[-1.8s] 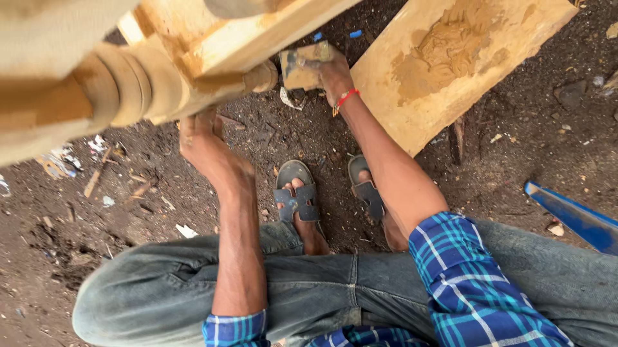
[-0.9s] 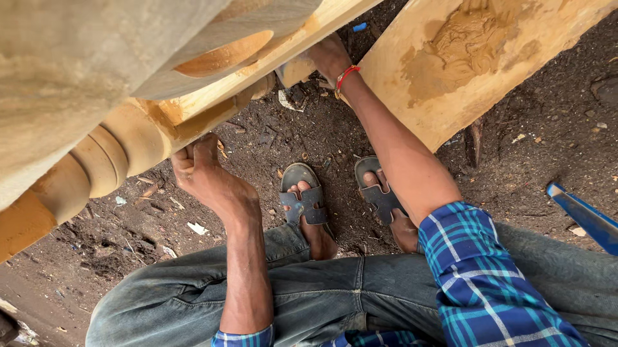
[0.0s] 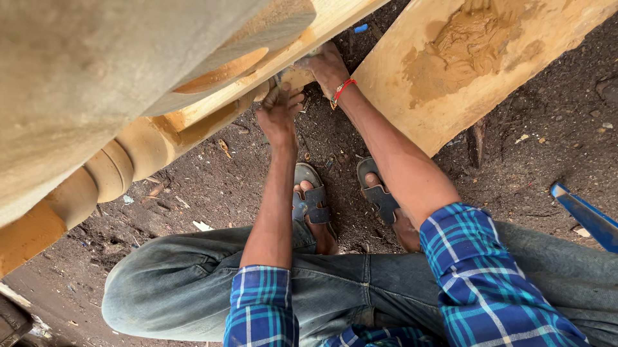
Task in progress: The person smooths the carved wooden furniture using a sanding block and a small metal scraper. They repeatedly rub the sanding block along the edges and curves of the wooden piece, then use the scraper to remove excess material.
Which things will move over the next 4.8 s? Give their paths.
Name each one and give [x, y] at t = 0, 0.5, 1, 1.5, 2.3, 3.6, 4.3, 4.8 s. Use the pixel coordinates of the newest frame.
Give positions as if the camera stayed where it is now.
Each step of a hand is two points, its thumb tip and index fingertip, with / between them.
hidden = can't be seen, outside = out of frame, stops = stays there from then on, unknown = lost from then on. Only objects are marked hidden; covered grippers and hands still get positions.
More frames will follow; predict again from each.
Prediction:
wide putty-stained scraper: [298, 73] [298, 73] [301, 73] [300, 74] [284, 76] [300, 75] [275, 78] [274, 72]
small thin metal scraper: [277, 83] [275, 81] [279, 82] [277, 84] [267, 87] [273, 90] [267, 79] [263, 77]
left hand: [283, 85]/[289, 82] [279, 87]/[282, 87] [284, 89]/[289, 83] [284, 90]/[286, 84] [275, 89]/[275, 84] [284, 88]/[290, 87] [276, 94]/[278, 90] [272, 92]/[275, 89]
right hand: [294, 62]/[298, 47] [289, 66]/[291, 52] [293, 62]/[300, 47] [294, 65]/[297, 53] [285, 53]/[285, 44] [301, 49]/[299, 33] [270, 62]/[270, 59] [274, 65]/[275, 60]

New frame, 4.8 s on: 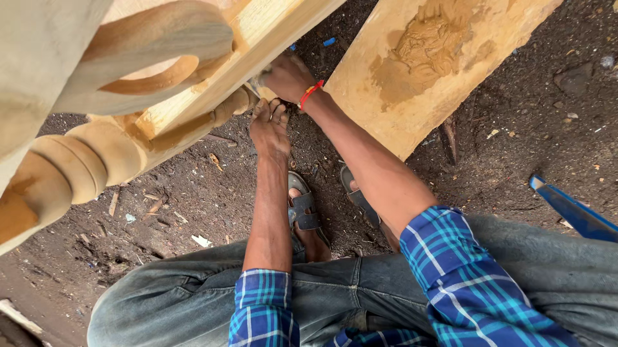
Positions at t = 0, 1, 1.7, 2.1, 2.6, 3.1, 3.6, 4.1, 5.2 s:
wide putty-stained scraper: [263, 86] [262, 101] [272, 93] [268, 91] [263, 88] [267, 84] [271, 80] [280, 86] hidden
small thin metal scraper: [253, 91] hidden hidden hidden [100, 199] hidden hidden hidden hidden
left hand: [262, 105]/[265, 102] [79, 169]/[80, 128] [107, 161]/[95, 129] [100, 160]/[97, 132] [99, 167]/[91, 134] [83, 167]/[80, 136] [114, 152]/[83, 135] [98, 163]/[69, 138] [110, 168]/[98, 148]
right hand: [263, 79]/[264, 74] [283, 109]/[268, 93] [278, 90]/[278, 78] [269, 96]/[258, 88] [264, 79]/[260, 73] [245, 83]/[236, 72] [267, 57]/[263, 45] [272, 54]/[273, 64] [277, 41]/[274, 47]

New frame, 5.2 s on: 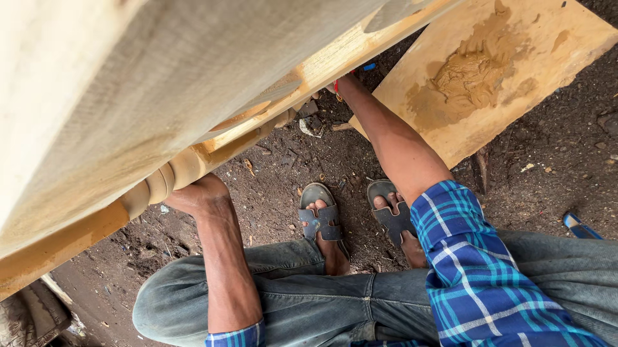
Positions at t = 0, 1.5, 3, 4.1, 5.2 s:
left hand: [153, 170]/[143, 151] [167, 174]/[155, 156] [150, 164]/[131, 144] [141, 162]/[138, 132] [137, 159]/[134, 133]
right hand: [307, 49]/[303, 54] [302, 69]/[303, 59] [304, 30]/[290, 33] [272, 62]/[269, 45] [297, 104]/[278, 93]

